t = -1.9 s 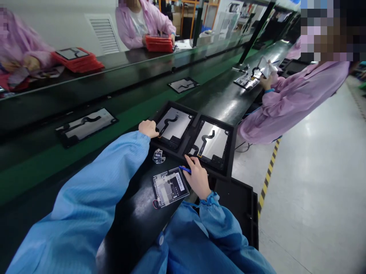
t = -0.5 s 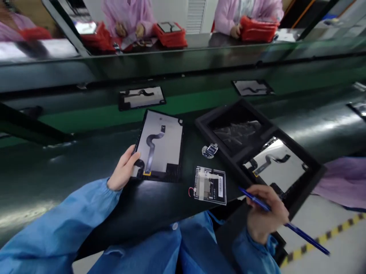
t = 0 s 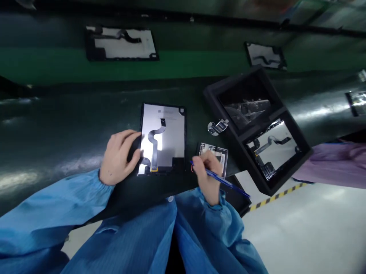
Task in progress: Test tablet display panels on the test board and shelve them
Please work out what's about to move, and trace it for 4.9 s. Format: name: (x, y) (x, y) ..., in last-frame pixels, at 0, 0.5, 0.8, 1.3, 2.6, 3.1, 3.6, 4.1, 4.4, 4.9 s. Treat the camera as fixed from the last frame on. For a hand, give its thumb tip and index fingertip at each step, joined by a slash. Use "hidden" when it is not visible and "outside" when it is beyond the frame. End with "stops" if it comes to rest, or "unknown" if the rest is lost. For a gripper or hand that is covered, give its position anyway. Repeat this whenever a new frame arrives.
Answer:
tablet display panel: (163, 139) (162, 136) (162, 135) (161, 137) (176, 138) (176, 138) (176, 138) (176, 138) (168, 141) (214, 141)
blue pen: (220, 180) (182, 173) (184, 172) (173, 134) (217, 175) (218, 174) (215, 173) (223, 185) (193, 171) (233, 170)
left hand: (139, 150)/(142, 133) (144, 154)/(151, 139) (144, 154)/(151, 139) (143, 152)/(148, 137) (192, 159)/(191, 158) (189, 159)/(189, 159) (190, 159)/(190, 160) (166, 144)/(165, 130) (127, 156)/(132, 148) (176, 155)/(191, 158)
right hand: (192, 156)/(198, 167) (159, 159)/(169, 169) (162, 158)/(171, 169) (164, 120)/(163, 114) (210, 154)/(205, 148) (211, 153)/(206, 149) (202, 157)/(203, 149) (211, 159)/(208, 147) (178, 179)/(191, 139) (213, 157)/(221, 123)

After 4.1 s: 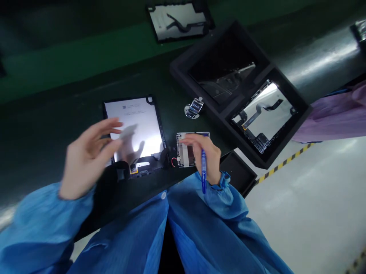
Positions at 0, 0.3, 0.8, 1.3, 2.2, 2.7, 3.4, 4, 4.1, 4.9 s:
tablet display panel: (136, 135) (134, 137) (163, 127) (122, 142) (126, 141) (124, 145) (133, 141) (137, 145) (137, 145) (139, 156)
blue pen: (204, 170) (174, 162) (203, 154) (170, 163) (204, 155) (165, 163) (168, 156) (165, 172) (172, 170) (150, 112)
left hand: (129, 141)/(126, 126) (91, 164)/(101, 153) (127, 153)/(149, 152) (95, 134)/(117, 140) (97, 147)/(99, 140) (98, 148)/(120, 141) (102, 146)/(117, 140) (105, 145)/(129, 141) (105, 145)/(129, 141) (112, 148)/(136, 149)
right hand: (187, 146)/(181, 133) (163, 173)/(161, 128) (173, 145)/(182, 100) (150, 145)/(149, 119) (200, 138)/(198, 146) (154, 148)/(165, 114) (151, 138)/(166, 106) (143, 149)/(148, 153) (154, 150)/(154, 154) (99, 110)/(97, 78)

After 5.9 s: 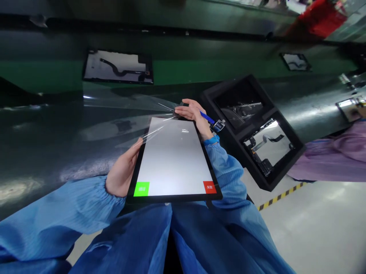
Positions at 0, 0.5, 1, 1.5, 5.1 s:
tablet display panel: (173, 156) (172, 155) (172, 150) (167, 145) (190, 44)
blue pen: (209, 120) (217, 118) (230, 117) (176, 160) (226, 153)
left hand: (141, 144)/(163, 140) (143, 143)/(160, 143) (143, 144)/(158, 142) (143, 141)/(159, 140) (170, 70)/(170, 66)
right hand: (190, 100)/(183, 102) (199, 100)/(192, 97) (217, 97)/(207, 103) (161, 169)/(159, 145) (232, 135)/(231, 129)

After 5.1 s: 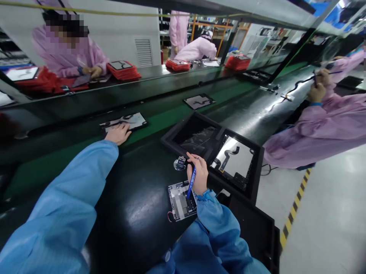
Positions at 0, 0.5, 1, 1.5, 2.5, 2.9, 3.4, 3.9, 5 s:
tablet display panel: (124, 124) (130, 134) (130, 134) (130, 134) hidden hidden hidden hidden hidden
tablet display panel: (194, 136) (198, 137) (198, 137) (142, 142) (131, 192) (131, 190) (136, 193) (132, 201) (135, 196)
blue pen: (192, 183) (196, 182) (198, 183) (203, 188) (159, 222) (151, 222) (154, 204) (146, 189) (177, 212)
left hand: (130, 131)/(130, 127) (189, 156)/(197, 139) (191, 141)/(198, 140) (138, 155)/(136, 148) (111, 205)/(118, 194) (112, 203)/(122, 192) (113, 207)/(121, 191) (121, 202)/(124, 196) (151, 199)/(156, 197)
right hand: (190, 164)/(187, 160) (197, 164)/(193, 161) (198, 165)/(195, 162) (197, 171)/(195, 171) (131, 215)/(141, 218) (130, 215)/(140, 222) (135, 199)/(141, 199) (129, 188)/(135, 187) (162, 214)/(165, 211)

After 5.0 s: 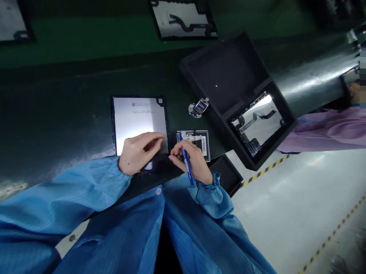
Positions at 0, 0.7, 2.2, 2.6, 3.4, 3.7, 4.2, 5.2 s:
tablet display panel: (140, 131) (140, 131) (140, 131) (140, 131) (140, 131) (142, 138) (156, 134) (141, 138)
blue pen: (186, 160) (196, 149) (197, 149) (197, 149) (197, 150) (179, 154) (200, 150) (206, 149)
left hand: (160, 140)/(165, 139) (170, 146)/(171, 145) (170, 148)/(168, 150) (170, 148)/(168, 150) (171, 146)/(171, 144) (95, 152)/(95, 138) (113, 110)/(148, 122) (113, 121)/(131, 120)
right hand: (170, 157)/(174, 155) (181, 138)/(190, 141) (185, 137)/(191, 140) (185, 137)/(191, 141) (184, 139)/(189, 139) (168, 175)/(168, 126) (181, 164)/(180, 115) (200, 137)/(198, 143)

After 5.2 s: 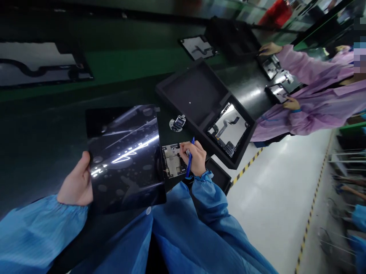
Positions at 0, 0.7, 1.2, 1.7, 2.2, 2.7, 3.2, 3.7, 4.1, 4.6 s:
tablet display panel: (126, 158) (127, 158) (130, 155) (127, 159) (132, 159) (138, 164) (133, 163) (135, 169) (136, 169) (141, 161)
blue pen: (190, 158) (189, 158) (181, 167) (159, 170) (176, 162) (168, 172) (182, 178) (157, 130) (162, 116) (163, 114)
left hand: (93, 148)/(113, 143) (92, 152)/(113, 148) (90, 154)/(116, 149) (83, 165)/(106, 154) (87, 166)/(110, 156) (92, 164)/(119, 159) (90, 165)/(116, 157) (97, 166)/(120, 161) (91, 163)/(116, 154) (91, 157)/(121, 152)
right hand: (183, 148)/(182, 154) (182, 149)/(185, 155) (161, 162)/(173, 137) (135, 175)/(165, 133) (157, 153)/(169, 125) (147, 159)/(157, 165) (151, 177)/(160, 182) (131, 145)/(126, 102) (139, 98)/(132, 92) (141, 99)/(135, 99)

